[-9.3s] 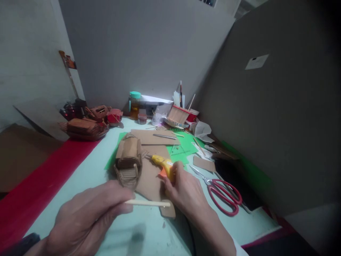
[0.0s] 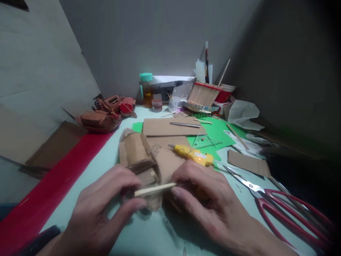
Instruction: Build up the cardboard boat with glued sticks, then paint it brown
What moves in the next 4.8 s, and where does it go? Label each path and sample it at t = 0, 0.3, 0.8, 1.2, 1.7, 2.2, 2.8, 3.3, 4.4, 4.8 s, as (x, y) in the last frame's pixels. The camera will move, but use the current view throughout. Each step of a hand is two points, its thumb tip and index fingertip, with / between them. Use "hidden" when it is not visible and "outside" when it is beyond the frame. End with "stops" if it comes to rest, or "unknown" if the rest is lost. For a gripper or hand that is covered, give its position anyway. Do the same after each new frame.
wooden stick oar with cardboard blade: (156, 189) (156, 185) (156, 183) (156, 178) (156, 177) (158, 177) (160, 178) stops
left hand: (141, 195)/(141, 190) (141, 195)/(143, 190) (142, 195)/(142, 190) (139, 192)/(139, 181) (136, 189)/(137, 170) (141, 188)/(150, 157) (146, 186)/(153, 167) (146, 185)/(154, 168) (143, 187)/(154, 169) (143, 186)/(153, 169)
right hand: (175, 185)/(174, 193) (174, 184)/(174, 191) (172, 181)/(172, 186) (172, 179)/(173, 185) (172, 178)/(172, 184) (173, 178)/(174, 184) (173, 179)/(173, 184) (172, 181)/(173, 186) (172, 182)/(172, 188) (171, 182)/(172, 189)

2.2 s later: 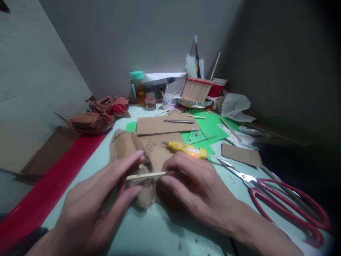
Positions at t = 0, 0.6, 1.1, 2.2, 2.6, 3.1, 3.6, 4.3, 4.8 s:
left hand: (134, 188)/(140, 156) (138, 184)/(145, 165) (137, 184)/(145, 166) (135, 186)/(145, 167) stops

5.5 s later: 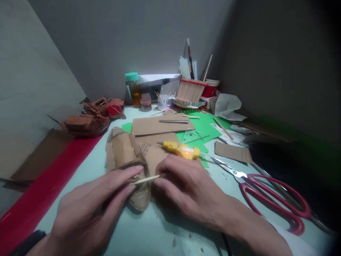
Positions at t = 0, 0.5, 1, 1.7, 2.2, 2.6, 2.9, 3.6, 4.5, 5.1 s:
wooden stick oar with cardboard blade: (144, 180) (145, 180) (145, 180) (145, 180) (145, 181) (145, 180) (144, 179) (144, 179) (143, 177) (134, 180)
left hand: (131, 187)/(137, 170) (130, 187)/(137, 170) (128, 188)/(137, 171) (125, 188)/(136, 171) (126, 190)/(135, 171) (126, 189)/(136, 169) (121, 189)/(126, 163) unknown
right hand: (157, 179)/(157, 185) (157, 180)/(158, 185) (157, 180)/(158, 185) (157, 180)/(157, 184) (157, 180)/(157, 185) (156, 181)/(156, 186) (156, 181)/(157, 185) (158, 182)/(158, 185) (157, 186)/(156, 184) (154, 192)/(151, 189)

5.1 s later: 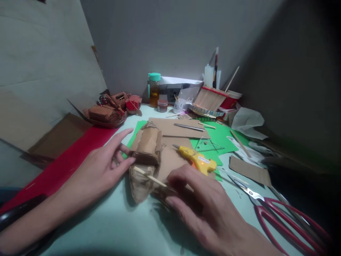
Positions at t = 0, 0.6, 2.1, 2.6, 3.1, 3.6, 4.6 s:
unpainted cardboard boat: (145, 157) (145, 158) (145, 158) (146, 159) (144, 157) (146, 150) (146, 153)
left hand: (136, 154)/(132, 131) (136, 155)/(132, 131) (135, 155)/(132, 134) (136, 155)/(134, 133) (127, 152)/(132, 135) (154, 174)/(162, 152) (151, 173)/(156, 173)
right hand: (171, 195)/(169, 191) (169, 202)/(167, 193) (183, 186)/(183, 179) (168, 197)/(167, 194) (176, 189)/(171, 192) (176, 191)/(172, 193) (181, 187)/(173, 190)

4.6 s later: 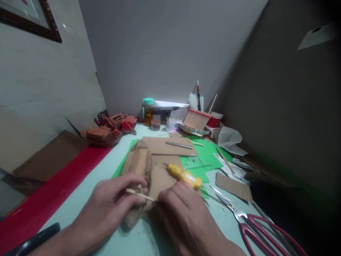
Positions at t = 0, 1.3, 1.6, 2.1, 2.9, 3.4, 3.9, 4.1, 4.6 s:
right hand: (167, 206)/(159, 209) (161, 213)/(163, 208) (164, 213)/(165, 210) (164, 215)/(163, 218) (176, 201)/(172, 219) (176, 195)/(175, 215) (157, 213)/(162, 212) (163, 212)/(163, 211) (132, 244)/(121, 236)

